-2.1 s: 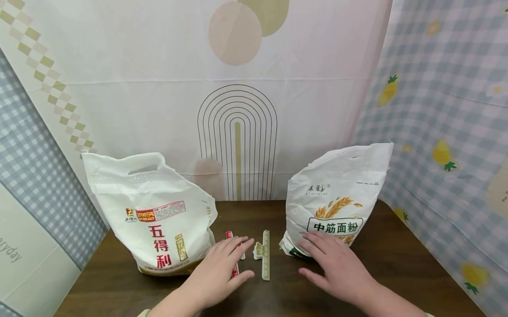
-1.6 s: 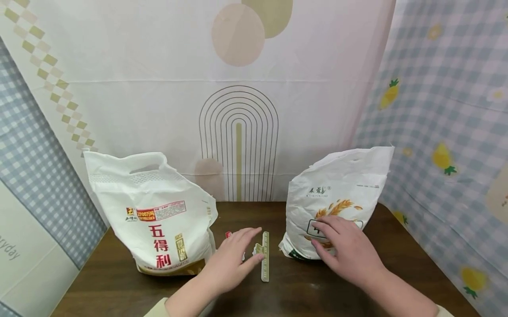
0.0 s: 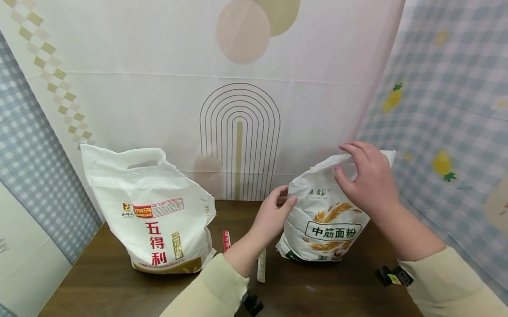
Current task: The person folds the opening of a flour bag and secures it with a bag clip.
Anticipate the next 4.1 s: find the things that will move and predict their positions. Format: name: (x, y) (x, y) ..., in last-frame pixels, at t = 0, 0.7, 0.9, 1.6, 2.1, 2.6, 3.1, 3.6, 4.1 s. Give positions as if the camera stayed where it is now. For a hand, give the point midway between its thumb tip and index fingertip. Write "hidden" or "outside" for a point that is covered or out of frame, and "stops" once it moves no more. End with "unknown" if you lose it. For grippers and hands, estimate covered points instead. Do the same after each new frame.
right hand: (341, 157) (336, 159) (335, 159) (344, 162) (349, 164) (350, 165) (359, 170) (331, 176) (330, 181)

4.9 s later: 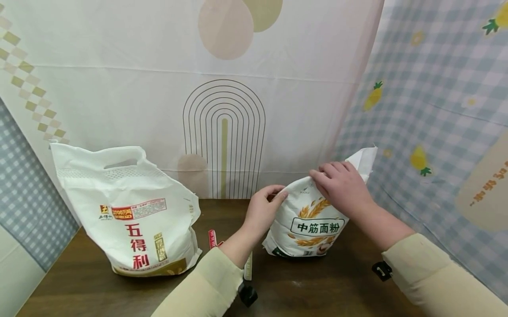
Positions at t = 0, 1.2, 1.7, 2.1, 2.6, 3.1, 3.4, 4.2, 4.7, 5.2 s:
left hand: (289, 190) (288, 190) (277, 192) (265, 193) (254, 214) (241, 245) (243, 247) (245, 248) (248, 246) (250, 242)

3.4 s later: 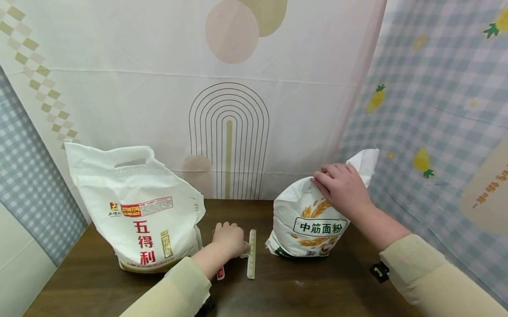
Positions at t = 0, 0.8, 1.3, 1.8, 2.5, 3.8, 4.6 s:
gold and white bag clip: (252, 254) (252, 254) (253, 254) (254, 252) (250, 251) (249, 227) (255, 216)
left hand: (246, 247) (248, 247) (251, 246) (254, 241) (255, 242) (249, 221) (253, 212)

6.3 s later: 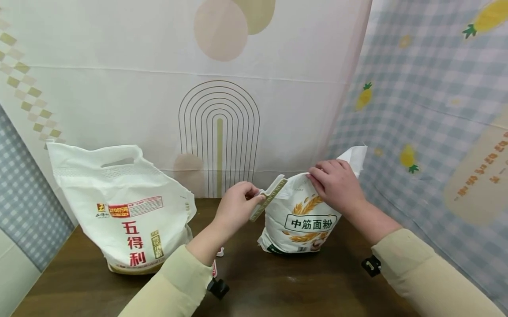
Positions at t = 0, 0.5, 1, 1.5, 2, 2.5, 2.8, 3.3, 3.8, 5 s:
gold and white bag clip: (268, 196) (275, 194) (277, 195) (280, 195) (282, 194) (285, 191) stops
left hand: (265, 197) (269, 198) (272, 196) (274, 196) (277, 195) (279, 193) (279, 192) (282, 190) (282, 187) (284, 186)

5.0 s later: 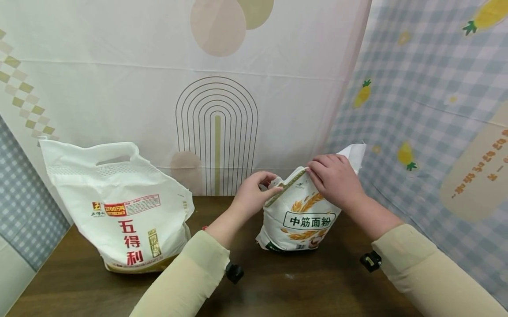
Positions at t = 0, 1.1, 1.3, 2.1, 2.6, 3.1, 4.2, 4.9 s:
left hand: (282, 184) (274, 185) (266, 193) (232, 251) (215, 245) (183, 225) (129, 159) (133, 149)
right hand: (309, 169) (308, 169) (302, 181) (271, 248) (265, 252) (247, 241) (203, 212) (186, 203)

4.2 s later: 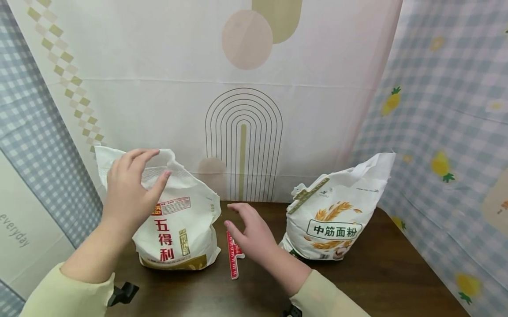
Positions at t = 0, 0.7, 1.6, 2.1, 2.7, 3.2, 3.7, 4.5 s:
left hand: (166, 163) (169, 154) (165, 156) (163, 156) (179, 163) (171, 173) (166, 177) (166, 180)
right hand: (228, 214) (213, 205) (212, 208) (211, 205) (213, 196) (206, 198) (202, 203) (206, 206)

